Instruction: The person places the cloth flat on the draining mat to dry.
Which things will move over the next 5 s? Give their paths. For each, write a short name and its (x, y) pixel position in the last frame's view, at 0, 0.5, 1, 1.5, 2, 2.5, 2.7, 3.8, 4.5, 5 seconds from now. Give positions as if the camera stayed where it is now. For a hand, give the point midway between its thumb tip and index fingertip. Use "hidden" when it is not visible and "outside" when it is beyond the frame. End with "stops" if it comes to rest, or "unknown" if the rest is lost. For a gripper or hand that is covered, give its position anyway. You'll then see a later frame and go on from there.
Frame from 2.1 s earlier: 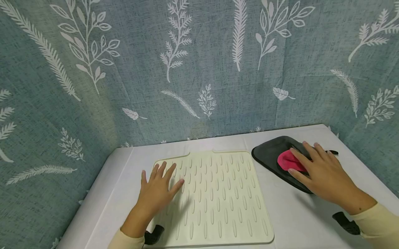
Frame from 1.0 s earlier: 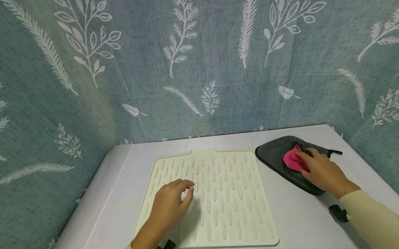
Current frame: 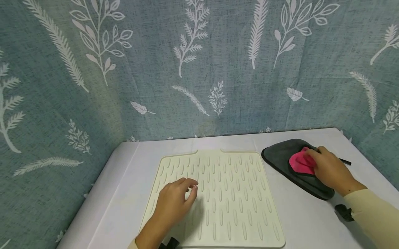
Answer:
pink and gray cloth with black trim: (297, 165) (298, 165) (295, 166) (277, 175) (255, 183) (243, 187) (240, 190) (240, 195) (233, 194) (235, 196)
left hand: (192, 186) (192, 186) (193, 187) (195, 185) (198, 186) (203, 188) (209, 189) (215, 201) (203, 194) (195, 187)
right hand: (302, 160) (304, 156) (297, 156) (274, 160) (250, 163) (239, 177) (235, 183) (227, 197) (237, 194) (243, 189)

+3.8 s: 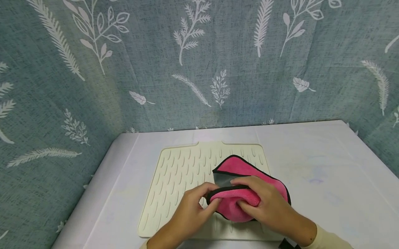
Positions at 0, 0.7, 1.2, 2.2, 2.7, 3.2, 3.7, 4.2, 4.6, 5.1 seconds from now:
pink and gray cloth with black trim: (243, 190) (236, 189) (237, 192) (231, 191) (227, 190) (230, 197) (232, 198) (232, 199) stops
left hand: (217, 196) (205, 189) (196, 181) (180, 168) (175, 164) (194, 180) (202, 191) (204, 197) (201, 195) (197, 188)
right hand: (229, 192) (240, 189) (246, 184) (258, 173) (260, 174) (249, 188) (243, 197) (242, 201) (242, 201) (240, 206)

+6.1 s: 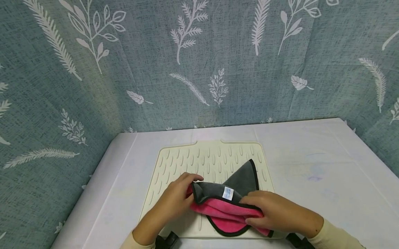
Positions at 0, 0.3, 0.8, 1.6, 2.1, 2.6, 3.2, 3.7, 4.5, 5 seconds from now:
pink and gray cloth with black trim: (229, 203) (230, 203) (229, 204) (224, 205) (223, 206) (222, 202) (220, 196) (221, 194) (217, 180) (218, 195)
left hand: (192, 185) (194, 187) (194, 183) (186, 176) (186, 176) (180, 172) (174, 167) (166, 165) (146, 156) (134, 154)
right hand: (235, 215) (237, 217) (237, 215) (228, 223) (228, 221) (242, 201) (253, 183) (266, 180) (281, 168) (290, 171)

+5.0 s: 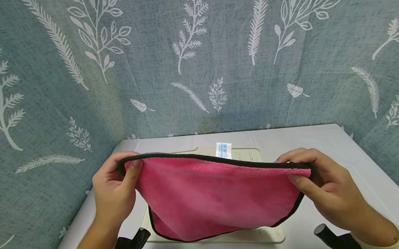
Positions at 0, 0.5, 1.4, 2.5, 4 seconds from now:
pink and gray cloth with black trim: (215, 195) (212, 186) (210, 178) (210, 183) (211, 183)
left hand: (137, 157) (151, 148) (169, 137) (168, 160) (160, 204)
right hand: (283, 173) (261, 155) (239, 136) (244, 153) (251, 203)

